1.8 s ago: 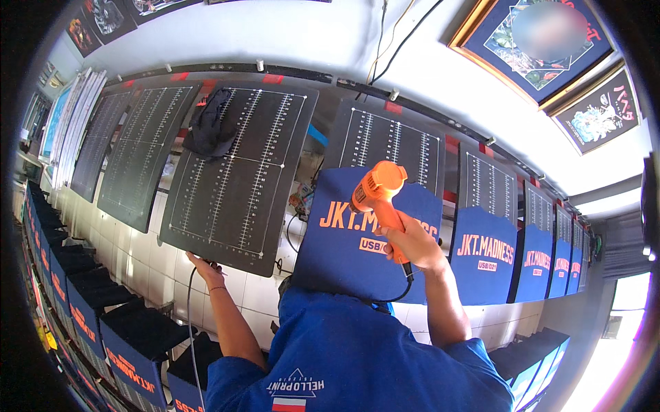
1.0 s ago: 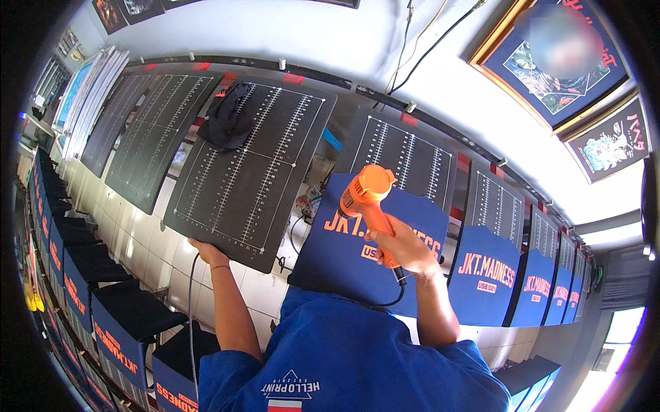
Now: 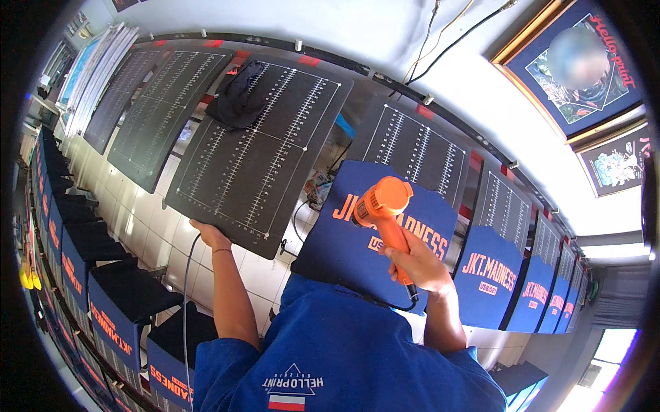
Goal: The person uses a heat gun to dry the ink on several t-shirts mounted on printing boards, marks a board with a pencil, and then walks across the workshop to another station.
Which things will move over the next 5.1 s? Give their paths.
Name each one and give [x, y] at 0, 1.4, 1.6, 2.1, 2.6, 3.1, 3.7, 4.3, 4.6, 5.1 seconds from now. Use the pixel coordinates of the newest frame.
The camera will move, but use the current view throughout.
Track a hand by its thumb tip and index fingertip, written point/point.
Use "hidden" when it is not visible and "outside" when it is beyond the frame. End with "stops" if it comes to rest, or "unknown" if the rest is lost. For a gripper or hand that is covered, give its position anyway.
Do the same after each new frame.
orange heat gun: [386, 213] [382, 187] [366, 201] [418, 243] [408, 244] [416, 248] [433, 263] [441, 273] [421, 242] [250, 160]
left hand: [189, 218]/[207, 210] [189, 219]/[209, 214] [189, 218]/[209, 212] [189, 217]/[207, 206] [189, 216]/[204, 204] [189, 218]/[205, 204] [189, 215]/[207, 199] [190, 216]/[208, 201] [191, 218]/[208, 203] [206, 272]/[215, 269]
right hand: [384, 249]/[384, 239] [379, 220]/[378, 211] [372, 237]/[370, 230] [412, 279]/[411, 261] [402, 277]/[401, 264] [405, 281]/[405, 271] [415, 292]/[417, 284] [424, 298]/[424, 290] [402, 270]/[398, 264] [245, 185]/[240, 180]

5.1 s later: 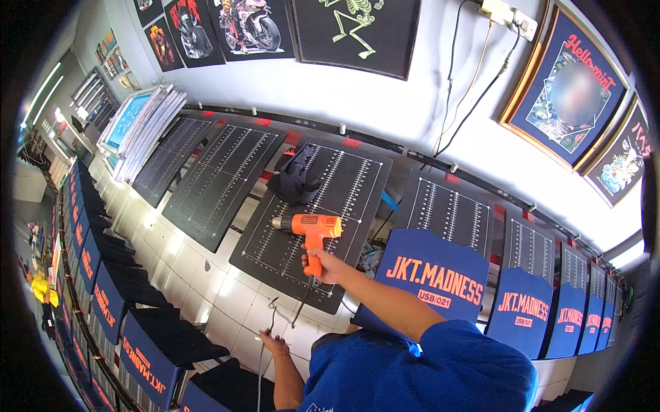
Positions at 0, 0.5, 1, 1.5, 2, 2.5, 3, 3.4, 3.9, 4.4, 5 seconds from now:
orange heat gun: [312, 232] [303, 242] stops
wooden pencil: hidden hidden [425, 288] [488, 287] [477, 259] [474, 255] [471, 256] [510, 303] [491, 284] [474, 255] [473, 255]
left hand: [258, 330]/[267, 329] [275, 357]/[286, 361] [418, 287]/[420, 290] [421, 266]/[450, 262] [377, 299]/[370, 286] [371, 301]/[361, 287] [372, 301]/[362, 287] [376, 302]/[367, 288] [368, 297]/[356, 286] [359, 297]/[349, 298] [360, 298]/[351, 300]
right hand: [307, 252]/[302, 248] [314, 283]/[320, 282] [409, 313]/[404, 310] [481, 279]/[473, 281] [470, 252]/[470, 253] [467, 250]/[470, 252] [466, 251]/[468, 252] [506, 292]/[504, 292] [485, 276]/[483, 276] [467, 250]/[468, 252] [466, 252]/[469, 253]

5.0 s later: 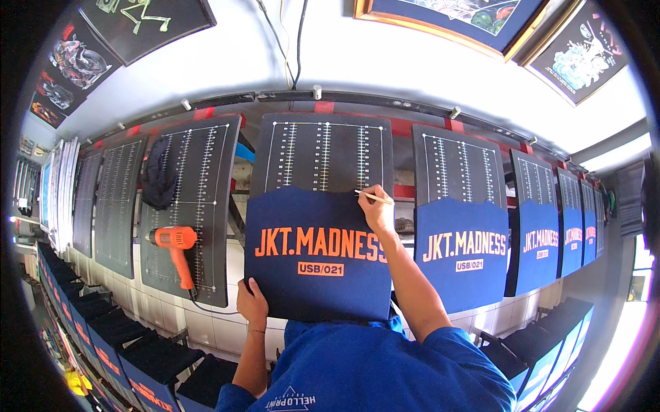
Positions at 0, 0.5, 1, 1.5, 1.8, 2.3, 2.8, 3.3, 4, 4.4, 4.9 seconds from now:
wooden pencil: [373, 197] [402, 198] [503, 222] [492, 205] [491, 207] [491, 207] [524, 244] [555, 231] [549, 207] stops
left hand: [251, 280]/[247, 282] [249, 279]/[246, 281] [239, 279]/[229, 278] [290, 292]/[270, 296] [292, 294]/[273, 297] [291, 295]/[272, 298] [291, 294]/[273, 296] [352, 297]/[332, 302] [455, 292]/[441, 295] unknown
right hand: [362, 194]/[367, 195] [388, 191]/[388, 192] [493, 212]/[491, 213] [484, 202]/[483, 203] [483, 202]/[484, 204] [483, 204]/[484, 204] [520, 235]/[516, 233] [553, 222]/[551, 223] [546, 203]/[545, 204] stops

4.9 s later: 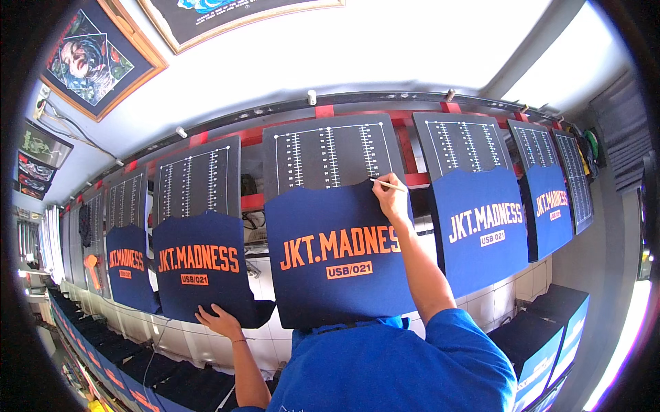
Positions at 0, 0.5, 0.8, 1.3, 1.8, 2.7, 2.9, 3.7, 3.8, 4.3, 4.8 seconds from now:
wooden pencil: [389, 184] [420, 183] [471, 205] [510, 183] [501, 173] [500, 175] [514, 179] [552, 168] [551, 168] [550, 168] [558, 171]
left hand: [211, 306]/[198, 307] [212, 307]/[199, 307] [212, 304]/[199, 305] [326, 303]/[305, 308] [347, 302]/[328, 307] unknown
right hand: [377, 182]/[381, 183] [408, 174]/[407, 175] [465, 192]/[460, 192] [503, 178]/[501, 179] [495, 169]/[495, 171] [495, 171]/[495, 173] [507, 173]/[506, 175] [549, 165]/[547, 166] [547, 165]/[545, 166] [547, 166]/[547, 166] [554, 166]/[553, 167]

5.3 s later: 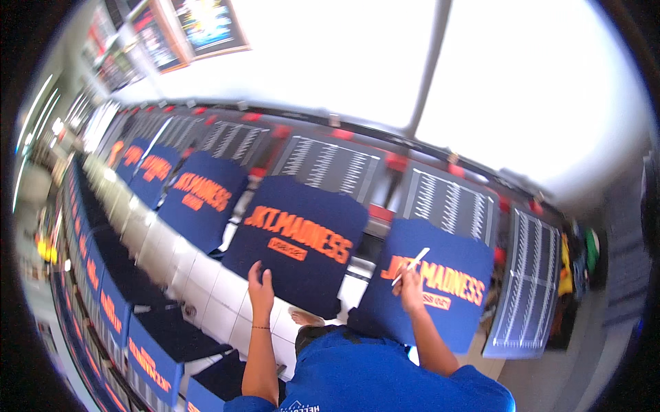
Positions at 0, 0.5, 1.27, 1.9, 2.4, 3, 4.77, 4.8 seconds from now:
orange heat gun: [117, 150] [117, 150] [117, 150] [117, 150] [117, 150] [117, 150] [106, 150] [103, 151]
wooden pencil: [411, 266] [249, 264] [147, 309] [123, 373] [142, 394] hidden hidden hidden
extension cord with white socket: hidden [67, 266] [67, 266] [67, 266] [67, 266] [67, 266] [61, 232] [60, 229]
left hand: [265, 273]/[258, 264] [122, 386]/[110, 374] [144, 306]/[149, 305] [123, 376]/[123, 371] [143, 401]/[143, 398] [115, 363]/[116, 360] [86, 219]/[90, 219] [85, 216]/[89, 216]
right hand: [404, 266]/[398, 279] [247, 274]/[256, 281] [153, 310]/[158, 307] [131, 266]/[133, 265] [152, 237]/[157, 235] [139, 251]/[144, 248] [113, 153]/[116, 153] [110, 155]/[112, 154]

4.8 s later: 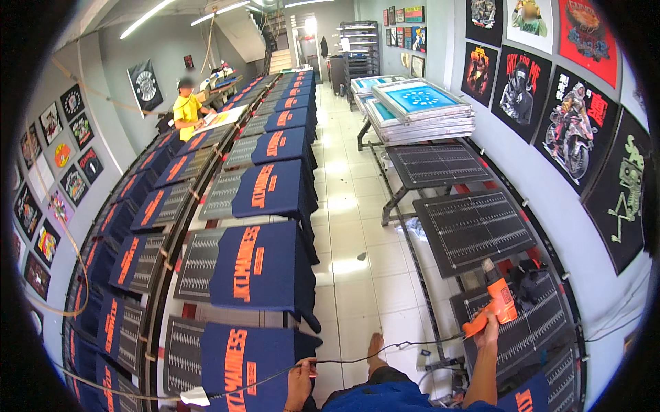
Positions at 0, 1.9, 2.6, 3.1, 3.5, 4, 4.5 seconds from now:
orange heat gun: [497, 303] [331, 80] [335, 73] [336, 68] [336, 65] [335, 60] [332, 54]
extension cord with white socket: [195, 397] [239, 123] [293, 77] [304, 65] [308, 61] stops
left hand: [306, 360]/[316, 361] [234, 88]/[231, 87] [282, 57]/[286, 59] [293, 53]/[296, 55] [298, 50]/[301, 52] [302, 49]/[304, 50] [303, 44]/[305, 45]
right hand: [487, 311]/[485, 306] [327, 94]/[328, 93] [337, 85]/[337, 84] [338, 76]/[338, 75] [338, 74]/[338, 74] [337, 68]/[337, 67] [334, 60]/[334, 60]

